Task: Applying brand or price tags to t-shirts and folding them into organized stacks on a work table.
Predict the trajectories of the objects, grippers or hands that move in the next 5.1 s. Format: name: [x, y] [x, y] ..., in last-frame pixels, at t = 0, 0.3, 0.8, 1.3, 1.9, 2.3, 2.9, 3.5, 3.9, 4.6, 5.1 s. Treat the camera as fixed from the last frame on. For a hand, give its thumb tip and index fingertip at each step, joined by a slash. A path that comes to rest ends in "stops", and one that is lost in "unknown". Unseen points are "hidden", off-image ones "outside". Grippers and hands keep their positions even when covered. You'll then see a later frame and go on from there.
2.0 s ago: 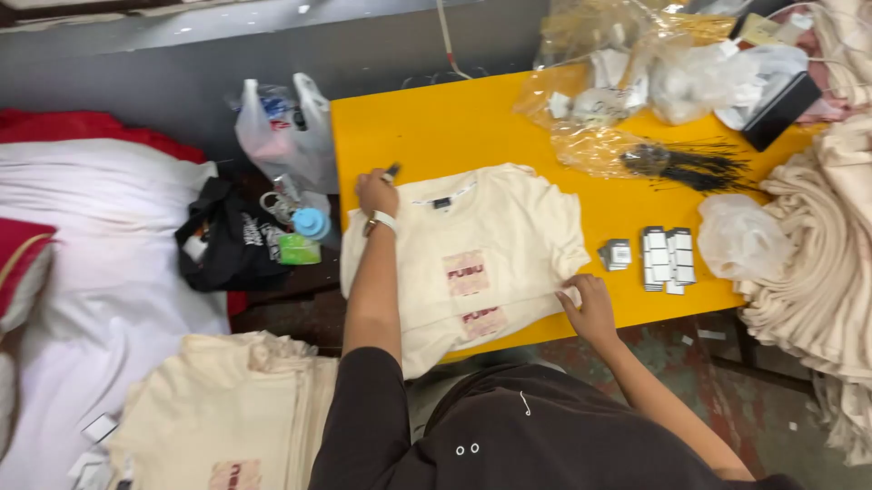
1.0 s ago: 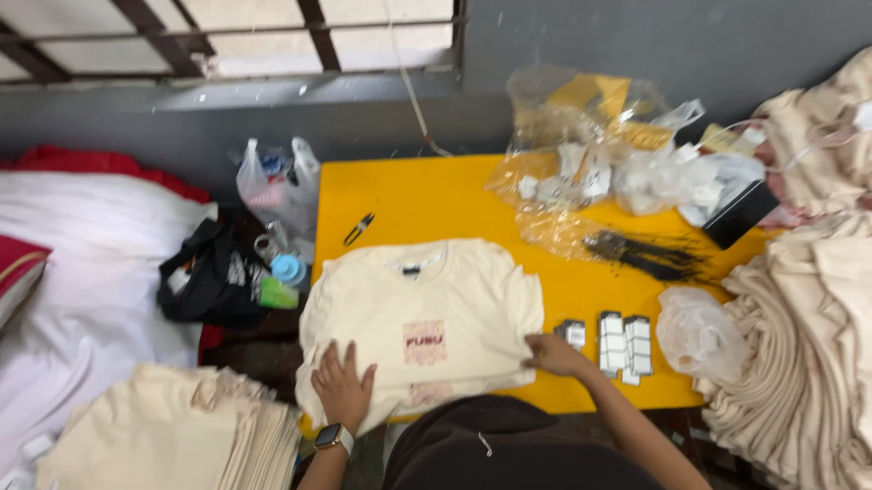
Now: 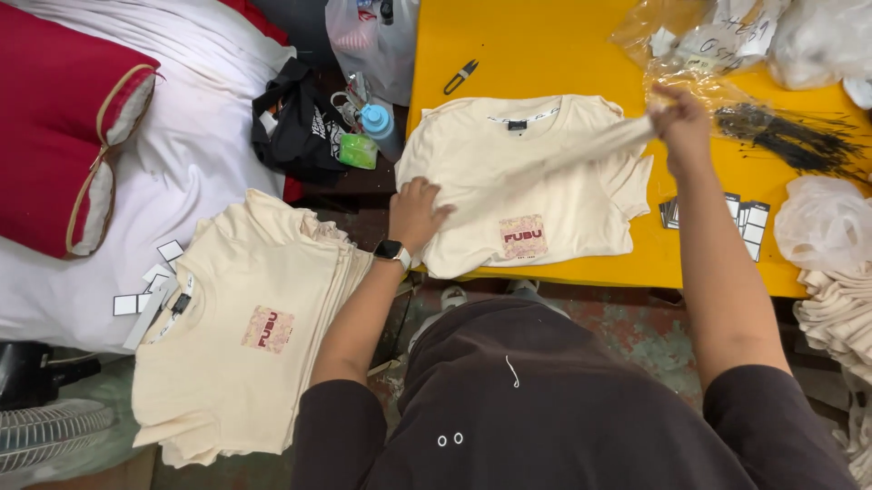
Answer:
cream FUBU t-shirt: [515, 157] [532, 124] [545, 103] [520, 213] stops
black and white hang tags: hidden hidden hidden hidden [647, 235] [715, 229] [667, 221] [732, 167] [639, 219] [522, 219] [511, 215]
thin black tag string: hidden hidden hidden hidden hidden hidden [761, 124] [764, 139] [645, 179] [540, 186] [522, 186]
left hand: [454, 206]/[438, 190] [406, 166]/[413, 158] [403, 169]/[416, 159] [540, 258]/[542, 251] [655, 231]/[650, 232] [711, 222]/[700, 222] [684, 205]/[677, 200] [741, 157]/[745, 158] [638, 213]/[640, 213] [518, 202]/[515, 183] [510, 197]/[511, 181]
right hand: [650, 105]/[653, 87] [676, 70]/[676, 61] [728, 151]/[720, 142] [677, 224]/[683, 195] [727, 214]/[738, 189] [752, 206]/[749, 196] [760, 116]/[764, 117] [788, 133]/[787, 133] [675, 174]/[647, 168] [544, 189]/[543, 183] [525, 186]/[525, 189]

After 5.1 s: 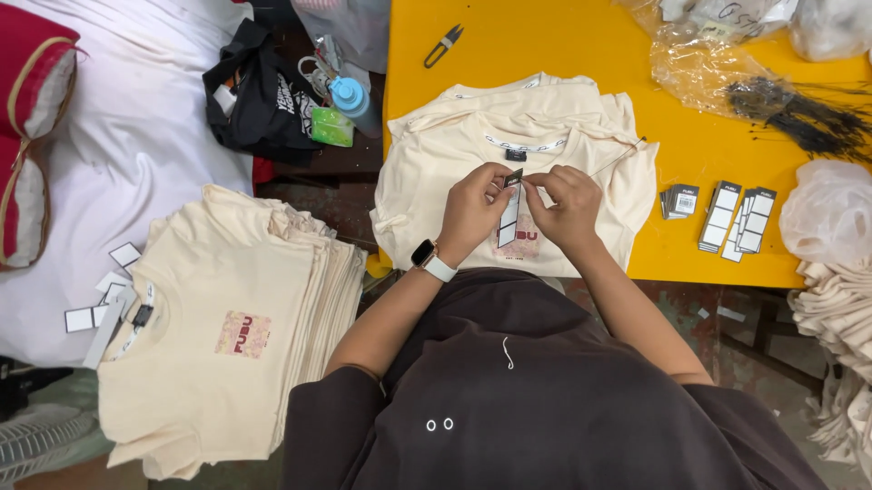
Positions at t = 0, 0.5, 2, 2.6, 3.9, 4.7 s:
black and white hang tags: [510, 208] [508, 210] [473, 190] [511, 227] [491, 217] [491, 217]
thin black tag string: [523, 180] [525, 184] [544, 209] [550, 166] [531, 165] [528, 166]
left hand: [510, 190]/[510, 172] [505, 191]/[502, 178] [524, 211]/[525, 209] [524, 220]/[527, 198] [512, 163]/[514, 160] [511, 165]/[515, 162]
right hand: [526, 180]/[526, 183] [524, 183]/[522, 184] [527, 213]/[520, 203] [575, 138]/[577, 138] [544, 168]/[543, 164] [545, 171]/[542, 165]

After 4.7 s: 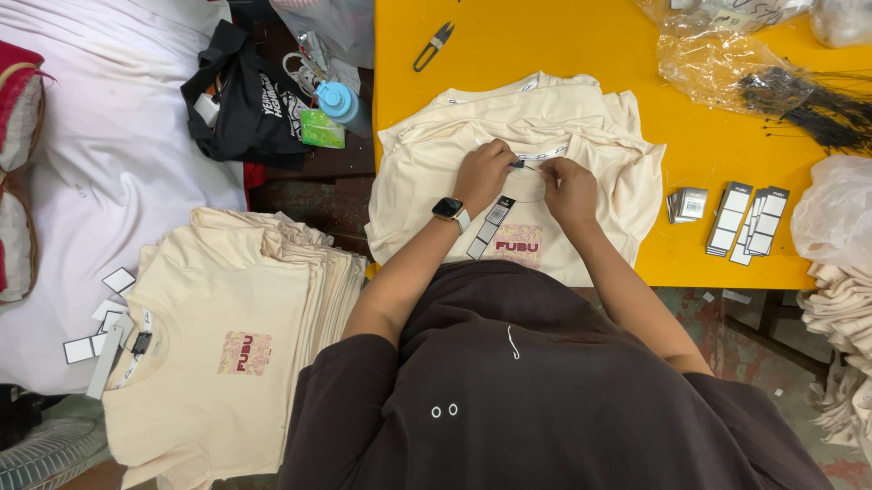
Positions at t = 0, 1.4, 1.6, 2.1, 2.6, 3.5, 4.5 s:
cream FUBU t-shirt: [518, 211] [518, 211] [518, 211] [518, 211] [518, 211] [508, 215] [569, 292]
thin black tag string: [529, 167] [495, 171] [498, 175] [499, 175] [494, 180] [497, 172] hidden
left hand: [510, 167]/[514, 164] [495, 199]/[487, 182] [495, 207]/[492, 202] [494, 198]/[491, 183] [487, 186]/[478, 169] [439, 182]/[447, 168] [353, 342]/[300, 321]
right hand: [546, 173]/[543, 168] [496, 157]/[497, 155] [496, 160]/[495, 155] [499, 173]/[501, 171] [499, 179]/[504, 177] [611, 183]/[617, 155] [805, 173]/[798, 136]

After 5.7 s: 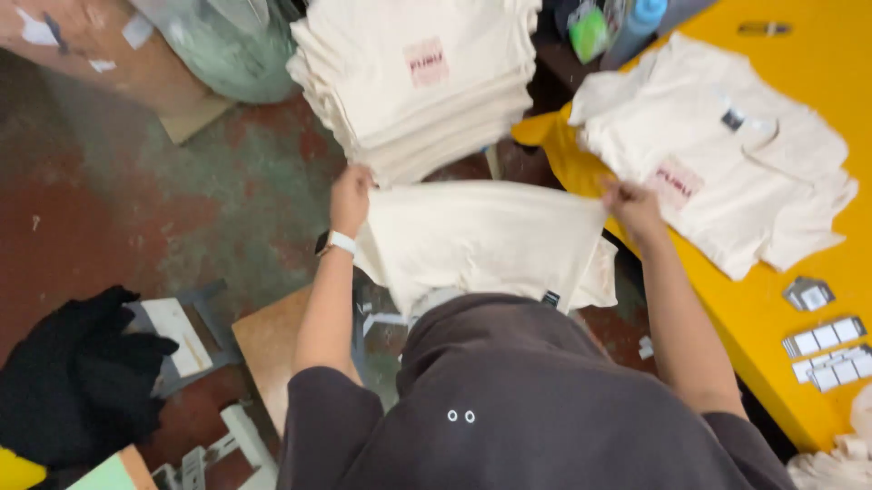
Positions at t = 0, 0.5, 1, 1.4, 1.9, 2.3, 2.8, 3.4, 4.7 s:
cream FUBU t-shirt: [484, 242] [512, 137] [524, 6] [481, 221] [476, 82] outside [414, 40] [411, 49] [411, 49]
cream FUBU t-shirt: [702, 163] [702, 163] [702, 163] [702, 163] [702, 163] [702, 163] [702, 163] [687, 172] [677, 178]
black and white hang tags: hidden hidden [483, 106] [473, 111] [460, 118] [449, 123] outside outside outside
left hand: [368, 191]/[368, 185] [328, 128]/[307, 95] unknown
right hand: [608, 208]/[608, 195] [686, 123]/[694, 98] [667, 52]/[660, 44] [602, 166]/[599, 147] outside outside [538, 34]/[535, 31] [629, 138]/[644, 124] [781, 304]/[819, 291]

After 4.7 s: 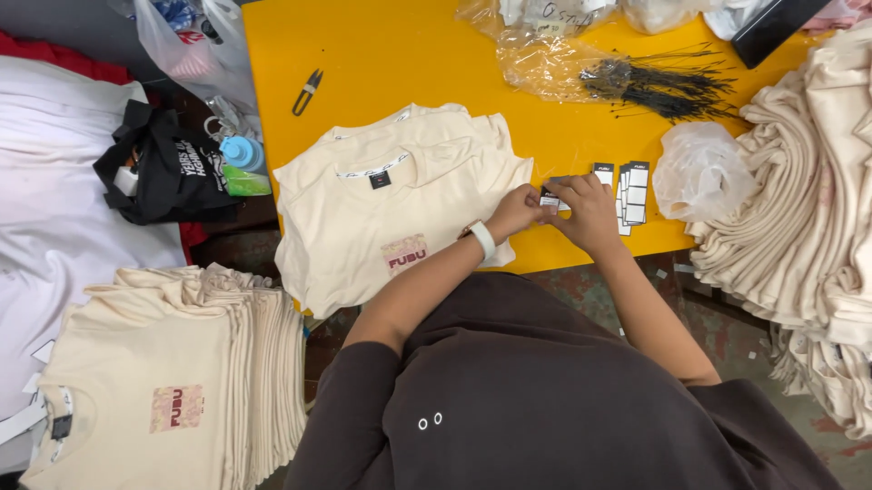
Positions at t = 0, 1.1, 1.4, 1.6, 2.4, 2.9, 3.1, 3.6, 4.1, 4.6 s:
black and white hang tags: [552, 199] [559, 194] [567, 172] [576, 179] [427, 194] [391, 217] [381, 215] [369, 210] [369, 205] [371, 192]
thin black tag string: hidden [630, 126] [611, 128] [586, 150] [465, 170] [470, 99] [410, 162] [382, 180] stops
left hand: [553, 209]/[539, 201] [563, 181]/[556, 162] [562, 176]/[567, 172] [560, 173]/[565, 175] [396, 205]/[415, 194] [385, 209]/[377, 174] [376, 201]/[368, 174] [365, 195]/[363, 174] stops
right hand: [545, 215]/[548, 185] [629, 129]/[635, 124] [614, 128]/[618, 127] [589, 150]/[591, 149] [518, 152]/[521, 149] [471, 95]/[469, 83] [414, 166]/[412, 160] [382, 181]/[383, 186] stops

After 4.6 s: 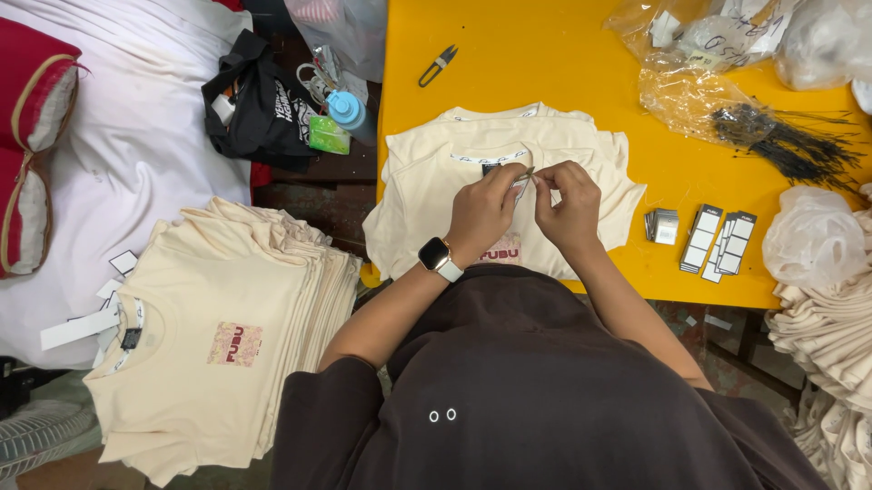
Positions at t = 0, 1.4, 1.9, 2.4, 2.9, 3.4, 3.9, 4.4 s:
black and white hang tags: [519, 188] [501, 228] [501, 231] [501, 231] [501, 231] [523, 210] [506, 207] [488, 204]
thin black tag string: [534, 176] [511, 198] [513, 175] [509, 178] [515, 175] [508, 178] [504, 167] [487, 166]
left hand: [515, 189]/[525, 171] [499, 229]/[501, 221] [489, 173]/[491, 173] [488, 169]/[488, 177] [491, 174]/[490, 174] [536, 241]/[548, 231] [528, 208]/[530, 200] [471, 170]/[478, 167]
right hand: [536, 176]/[536, 181] [516, 182]/[515, 178] [516, 169]/[516, 165] [506, 171]/[508, 171] [510, 180]/[507, 155] [491, 178]/[493, 156] [486, 149]/[482, 145] [485, 162]/[488, 163]

